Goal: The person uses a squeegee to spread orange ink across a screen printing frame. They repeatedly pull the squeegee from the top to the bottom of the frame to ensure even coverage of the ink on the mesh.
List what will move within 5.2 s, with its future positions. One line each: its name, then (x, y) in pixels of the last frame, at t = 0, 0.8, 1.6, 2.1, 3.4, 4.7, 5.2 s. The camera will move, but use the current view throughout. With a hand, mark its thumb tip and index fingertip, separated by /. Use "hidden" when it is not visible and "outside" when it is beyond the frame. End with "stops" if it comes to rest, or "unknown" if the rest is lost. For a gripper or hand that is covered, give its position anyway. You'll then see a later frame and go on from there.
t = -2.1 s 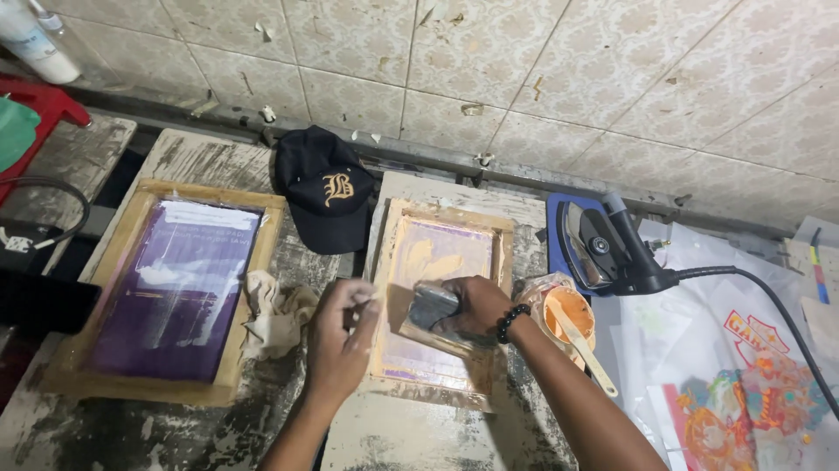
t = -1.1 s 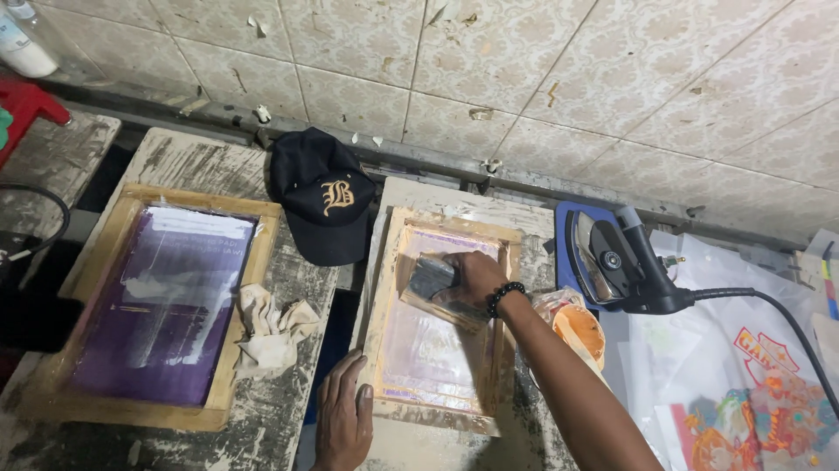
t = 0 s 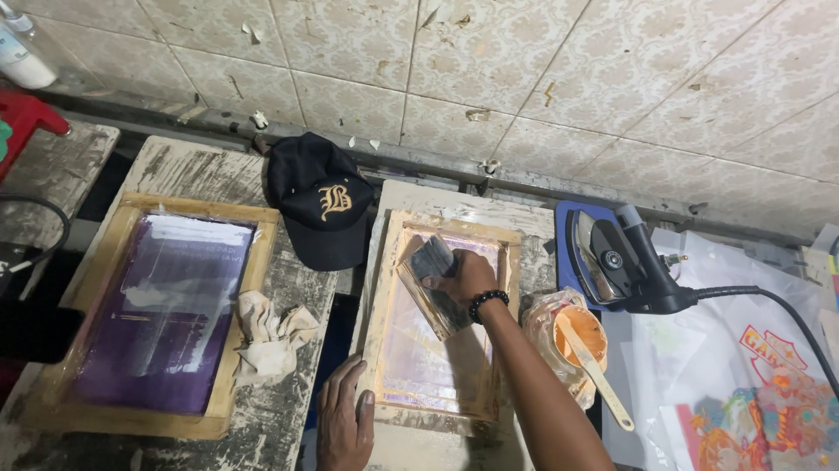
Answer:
grey squeegee: (437, 285) (443, 272) (477, 304) (473, 289) (460, 242) (449, 290) (445, 303)
left hand: (367, 390)/(367, 361) (366, 391)/(363, 361) (390, 399)/(380, 366) (445, 321)/(461, 304) (437, 248)/(452, 233) (426, 298)/(443, 288) (426, 298)/(443, 288)
right hand: (426, 284)/(447, 271) (435, 260)/(458, 271) (488, 293)/(494, 296) (477, 289)/(477, 293) (483, 259)/(479, 245) (469, 302)/(467, 295) (474, 313)/(471, 303)

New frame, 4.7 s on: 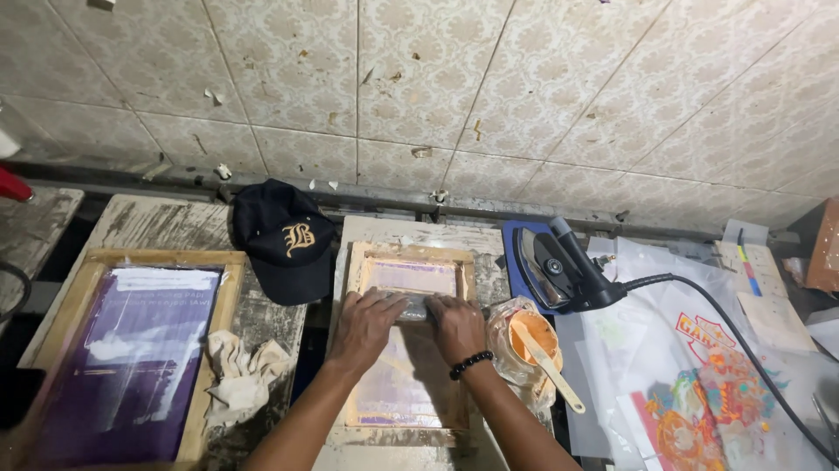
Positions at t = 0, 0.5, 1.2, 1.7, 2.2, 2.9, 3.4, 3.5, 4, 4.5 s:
grey squeegee: (412, 306) (410, 320) (401, 288) (406, 301) (410, 300) (405, 309) (411, 282) (407, 288) (408, 324) (402, 328)
left hand: (391, 316)/(406, 305) (392, 317)/(407, 306) (357, 375)/(347, 348) (359, 423)/(341, 390) stops
right hand: (431, 315)/(429, 309) (438, 326)/(434, 317) (426, 290)/(418, 292) (423, 315)/(421, 302) (426, 300)/(427, 305) (420, 314)/(417, 301) (430, 292)/(424, 289) (423, 288)/(422, 291) (427, 329)/(421, 319) (421, 332)/(421, 325)

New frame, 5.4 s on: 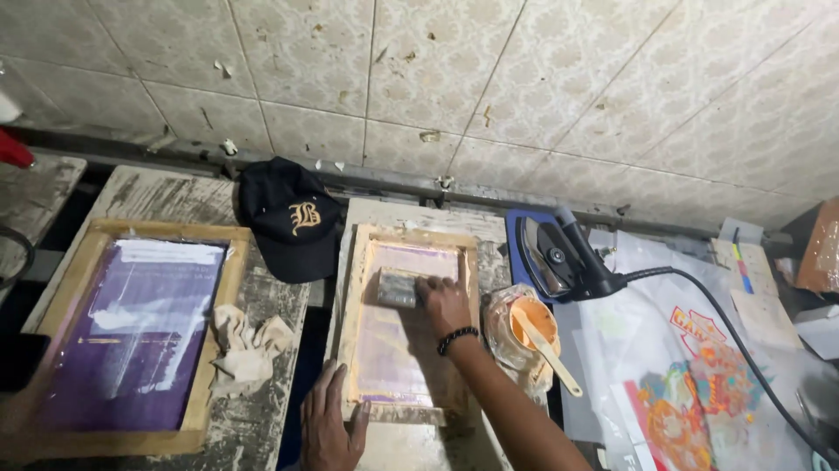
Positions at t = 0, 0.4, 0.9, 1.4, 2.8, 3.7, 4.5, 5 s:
grey squeegee: (405, 290) (413, 274) (402, 327) (397, 329) (412, 309) (407, 306) (405, 271) (406, 330)
right hand: (424, 300)/(420, 277) (435, 285)/(427, 281) (424, 326)/(417, 323) (417, 333)/(411, 313) (429, 309)/(427, 305) (417, 310)/(421, 295) (428, 278)/(417, 273) (430, 322)/(426, 320)

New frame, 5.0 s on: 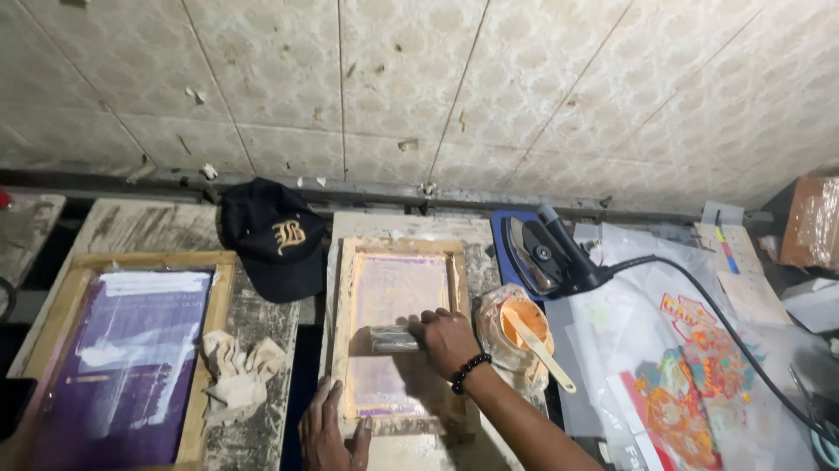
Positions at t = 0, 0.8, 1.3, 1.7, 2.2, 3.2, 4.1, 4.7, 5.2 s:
grey squeegee: (399, 340) (392, 272) (394, 347) (394, 311) (400, 279) (390, 301) (385, 315) (396, 319) (395, 283)
right hand: (422, 330)/(418, 328) (416, 280)/(407, 275) (417, 341)/(413, 340) (404, 328)/(405, 303) (423, 288)/(411, 280) (406, 314)/(403, 294) (409, 323)/(403, 319) (410, 331)/(407, 310) (416, 289)/(410, 290)

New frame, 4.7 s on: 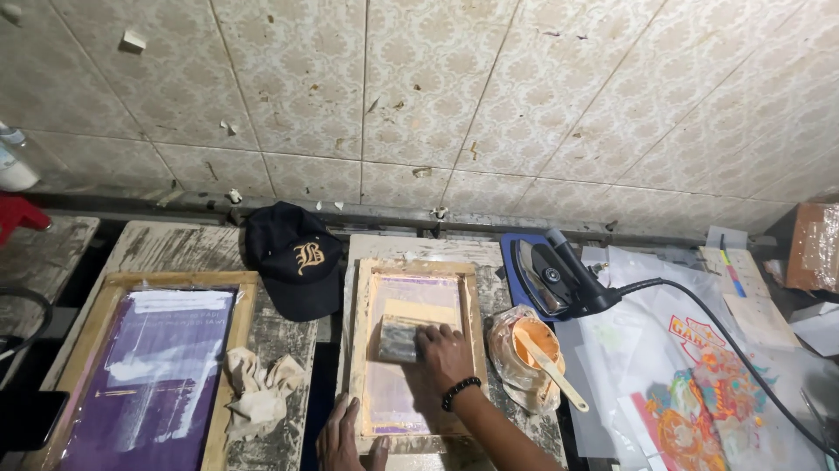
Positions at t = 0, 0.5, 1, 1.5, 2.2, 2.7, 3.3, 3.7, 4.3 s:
grey squeegee: (406, 340) (405, 304) (411, 337) (414, 332) (406, 363) (405, 363) (403, 333) (411, 328) (410, 320)
right hand: (420, 352)/(418, 331) (426, 310)/(420, 311) (425, 341)/(422, 331) (431, 340)/(427, 330) (425, 352)/(425, 355) (423, 362)/(419, 357) (421, 329)/(422, 332) (433, 337)/(425, 331) (427, 328)/(424, 322)

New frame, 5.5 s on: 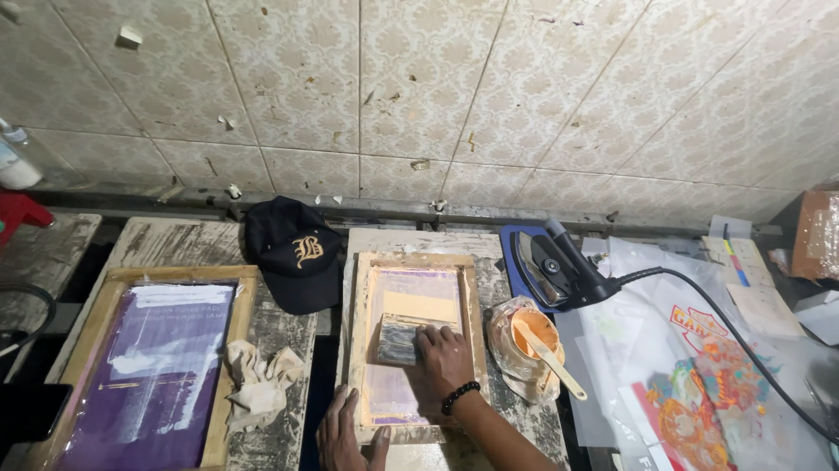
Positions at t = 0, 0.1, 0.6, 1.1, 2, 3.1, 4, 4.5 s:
grey squeegee: (406, 340) (411, 345) (409, 290) (406, 363) (409, 281) (411, 352) (410, 357) (414, 344)
right hand: (423, 353)/(420, 330) (419, 360)/(421, 337) (427, 293)/(424, 289) (424, 354)/(422, 351) (430, 285)/(420, 282) (425, 354)/(420, 335) (427, 350)/(420, 345) (429, 345)/(424, 334)

